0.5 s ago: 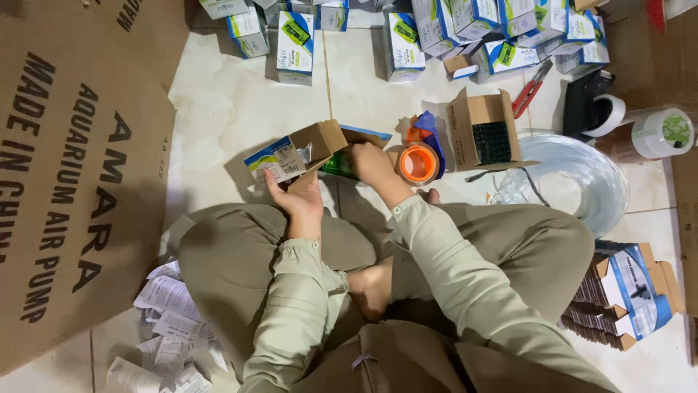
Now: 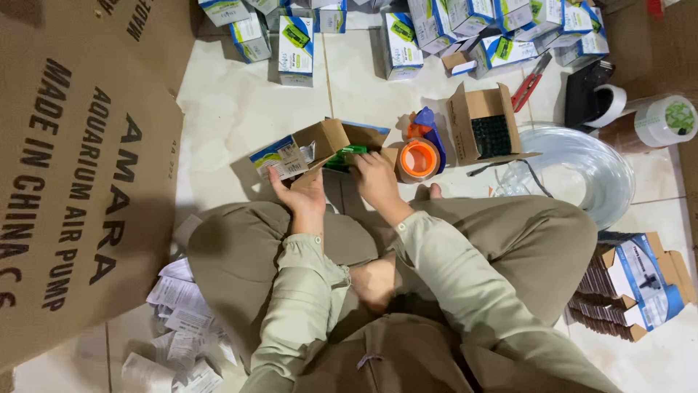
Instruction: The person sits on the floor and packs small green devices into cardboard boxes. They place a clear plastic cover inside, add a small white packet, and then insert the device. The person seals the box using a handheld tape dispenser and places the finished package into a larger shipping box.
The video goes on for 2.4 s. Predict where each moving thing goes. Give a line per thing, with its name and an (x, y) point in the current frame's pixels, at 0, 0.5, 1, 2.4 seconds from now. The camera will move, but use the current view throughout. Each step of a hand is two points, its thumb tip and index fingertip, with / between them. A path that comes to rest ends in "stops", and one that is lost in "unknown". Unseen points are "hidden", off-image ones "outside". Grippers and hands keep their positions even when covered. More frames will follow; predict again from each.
white and blue cardboard product box: (300, 152) (326, 174) (371, 213) (382, 203)
small green device: (345, 158) (361, 163) stops
left hand: (264, 165)/(286, 155) (321, 186)/(278, 153) (374, 239)/(365, 187) (376, 225)/(347, 191)
right hand: (351, 167)/(354, 164) (394, 169)/(384, 152) (364, 205)/(379, 189) (394, 229)/(403, 241)

